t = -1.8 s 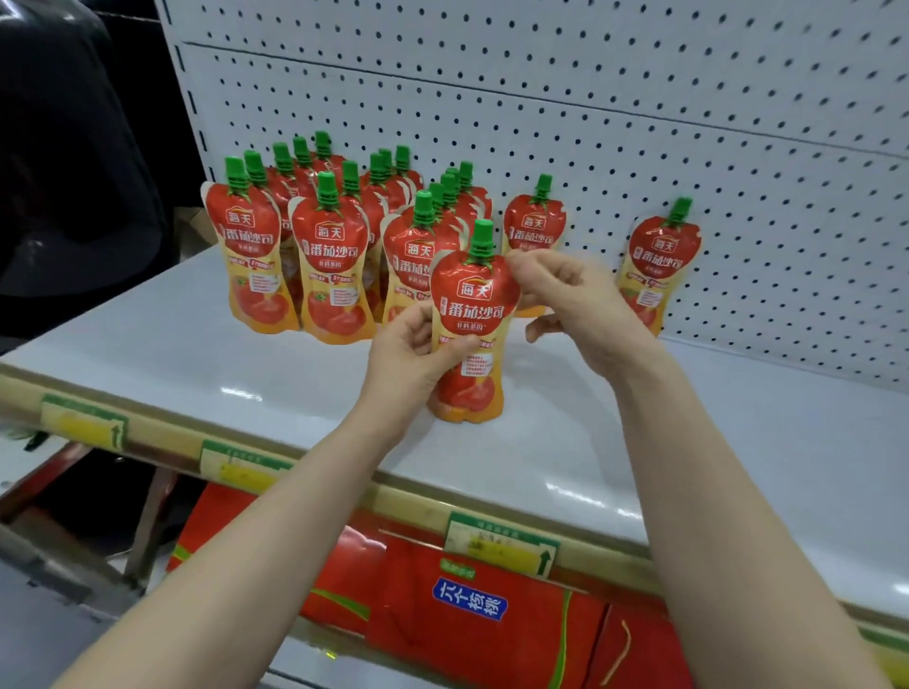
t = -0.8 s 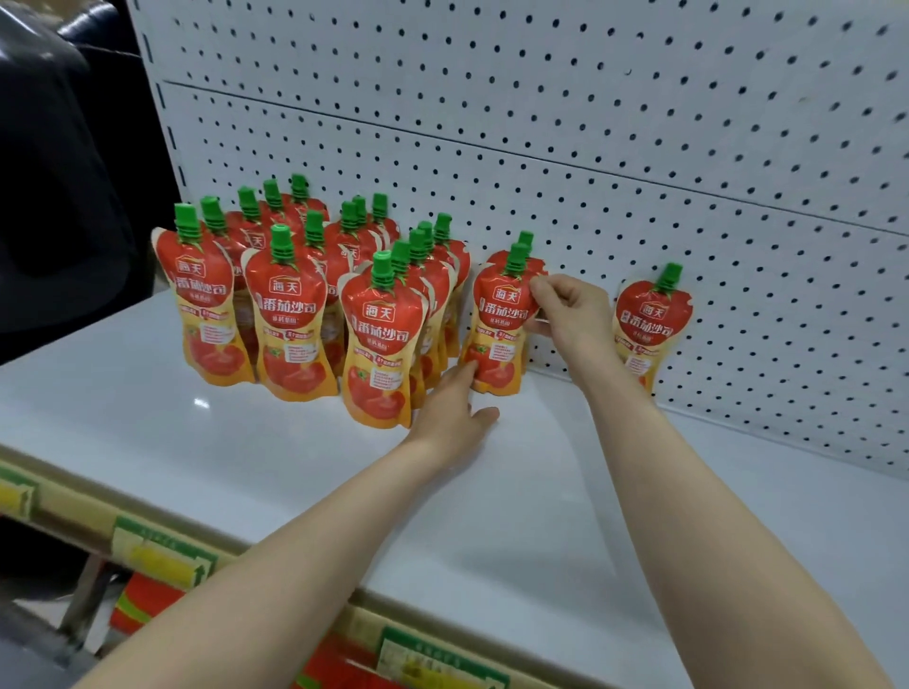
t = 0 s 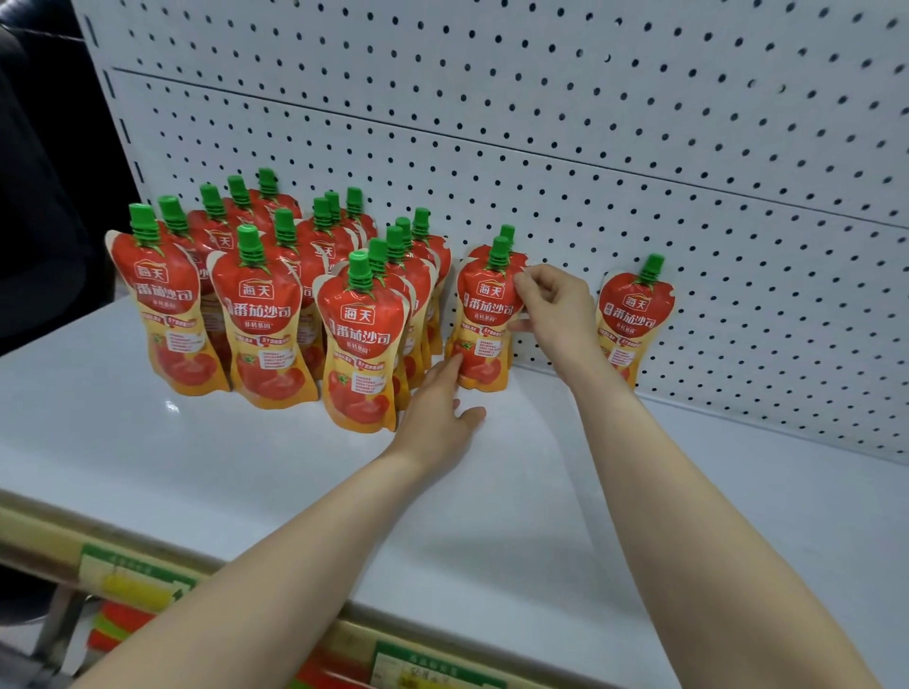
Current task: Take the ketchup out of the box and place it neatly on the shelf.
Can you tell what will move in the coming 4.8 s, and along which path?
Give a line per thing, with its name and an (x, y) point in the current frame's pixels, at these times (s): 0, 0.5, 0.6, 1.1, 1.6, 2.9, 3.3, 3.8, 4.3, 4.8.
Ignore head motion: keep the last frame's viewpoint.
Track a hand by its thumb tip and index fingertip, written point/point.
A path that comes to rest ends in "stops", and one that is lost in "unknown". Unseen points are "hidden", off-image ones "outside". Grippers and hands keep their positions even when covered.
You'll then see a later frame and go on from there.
red ketchup pouch with green cap: (484, 320) (484, 320) (487, 322) (481, 291) stops
left hand: (484, 404)/(458, 347) (482, 405)/(460, 349) (478, 404)/(463, 353) (494, 617)/(515, 592) outside outside outside outside outside (287, 614)/(295, 581)
right hand: (522, 275)/(512, 289) (518, 278)/(509, 287) (523, 288)/(518, 287) (703, 646)/(675, 618) outside outside outside outside outside (524, 593)/(518, 598)

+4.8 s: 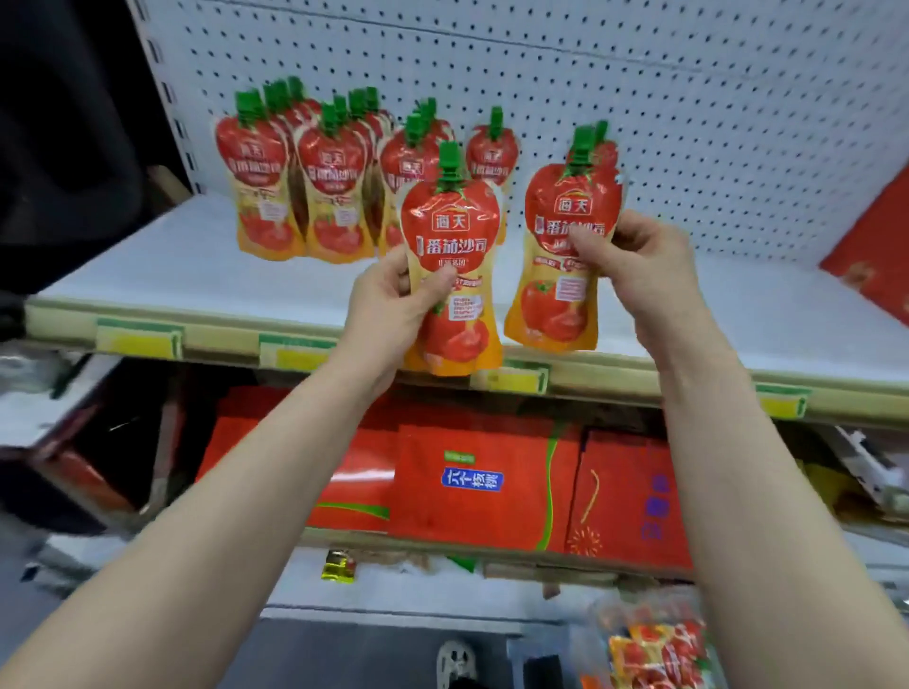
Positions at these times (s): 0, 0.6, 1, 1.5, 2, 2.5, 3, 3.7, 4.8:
red ketchup pouch with green cap: (564, 251) (502, 194) (493, 185) (496, 155) (496, 155) (496, 155) (496, 155) hidden hidden
red ketchup pouch with green cap: (450, 270) (385, 229) (402, 236) (444, 244) (504, 235) (483, 219) (482, 217) (476, 197) (476, 197)
left hand: (451, 275)/(453, 257) (399, 203)/(392, 187) (414, 205)/(404, 191) (455, 216)/(449, 199) (472, 268)/(467, 247) (480, 265)/(467, 234) (481, 265)/(467, 234) (587, 406)/(607, 389) outside/(639, 668)
right hand: (571, 234)/(571, 230) (505, 190)/(508, 185) (496, 176)/(499, 172) (484, 155)/(482, 170) (530, 170)/(527, 180) (510, 159)/(504, 157) (510, 170)/(509, 161) (764, 468)/(744, 457) outside

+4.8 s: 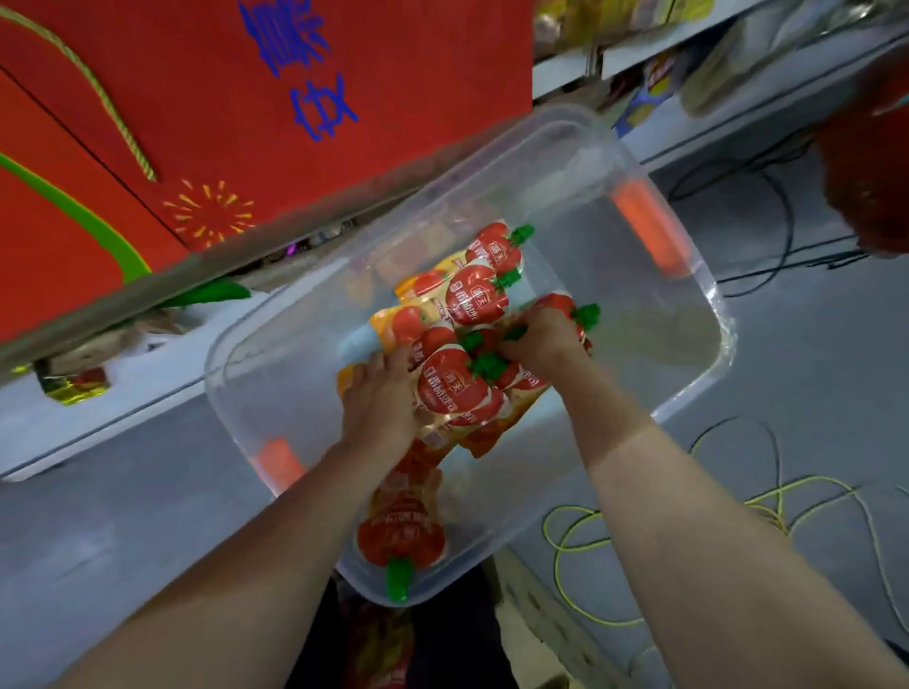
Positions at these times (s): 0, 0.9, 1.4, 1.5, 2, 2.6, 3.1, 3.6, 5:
red ketchup pouch with green cap: (497, 355) (494, 293) (445, 338) (332, 386) hidden hidden hidden hidden hidden
red ketchup pouch with green cap: (438, 398) (413, 362) (100, 434) outside hidden hidden hidden hidden hidden
left hand: (437, 415)/(410, 345) (414, 337)/(405, 324) outside unknown
right hand: (496, 342)/(506, 338) (515, 261)/(505, 270) (428, 229)/(418, 276) unknown

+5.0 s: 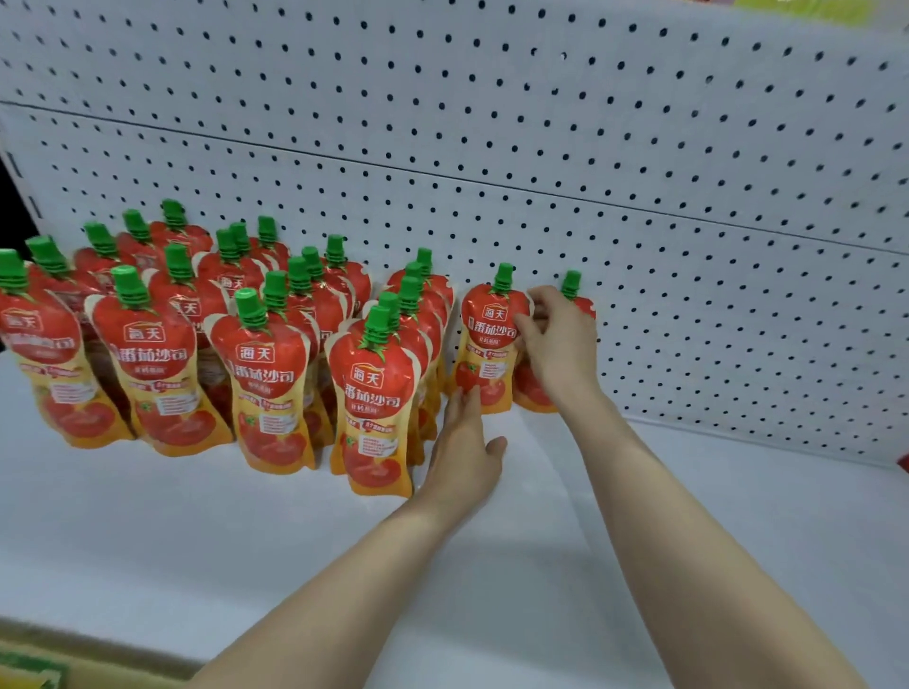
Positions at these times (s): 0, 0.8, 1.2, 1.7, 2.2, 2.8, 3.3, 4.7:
red ketchup pouch with green cap: hidden hidden hidden outside outside outside outside (526, 633)
red ketchup pouch with green cap: hidden hidden hidden hidden outside outside outside (329, 512)
left hand: (501, 435)/(474, 379) (508, 433)/(491, 383) (510, 539)/(526, 503) outside outside outside outside (282, 601)/(265, 554)
right hand: (519, 313)/(515, 305) (546, 322)/(536, 307) (625, 541)/(618, 505) outside outside outside outside (583, 551)/(578, 559)

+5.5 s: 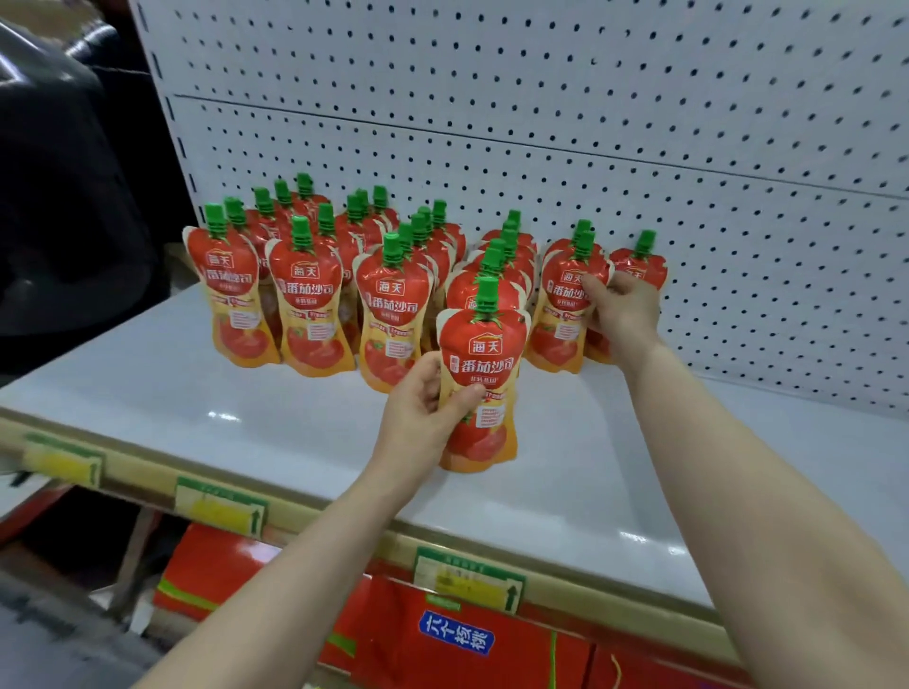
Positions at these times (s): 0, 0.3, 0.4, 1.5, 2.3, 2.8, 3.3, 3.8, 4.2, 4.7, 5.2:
red ketchup pouch with green cap: (567, 308) (565, 306) (566, 305) (573, 288) (573, 288) hidden hidden hidden hidden hidden hidden
red ketchup pouch with green cap: (480, 384) (481, 385) (482, 387) (583, 337) (566, 315) stops
left hand: (482, 387)/(475, 362) (482, 389)/(476, 364) (482, 391)/(476, 364) (574, 419)/(557, 375) (573, 405)/(563, 368) outside outside outside outside outside outside
right hand: (582, 278)/(582, 289) (582, 277)/(579, 277) (581, 279)/(584, 274) (612, 304)/(607, 300) (617, 313)/(623, 302) outside outside outside outside outside outside

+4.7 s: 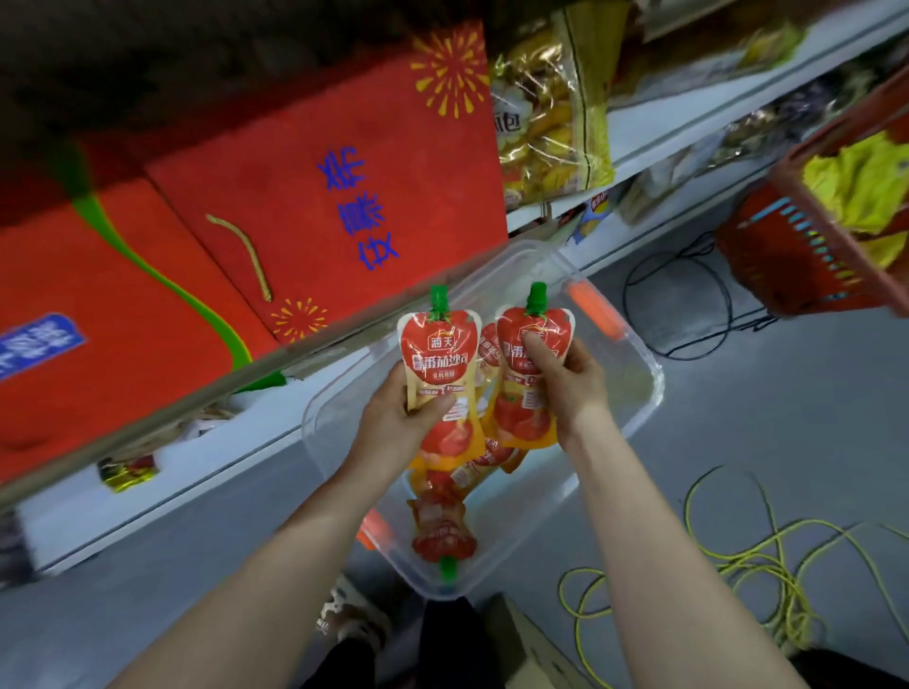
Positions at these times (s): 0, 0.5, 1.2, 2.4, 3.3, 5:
red ketchup pouch with green cap: (527, 372) (73, 647) hidden hidden hidden hidden
red ketchup pouch with green cap: (442, 384) outside hidden hidden hidden hidden
left hand: (451, 395)/(439, 361) outside unknown
right hand: (524, 338)/(527, 335) (193, 418)/(206, 392) unknown

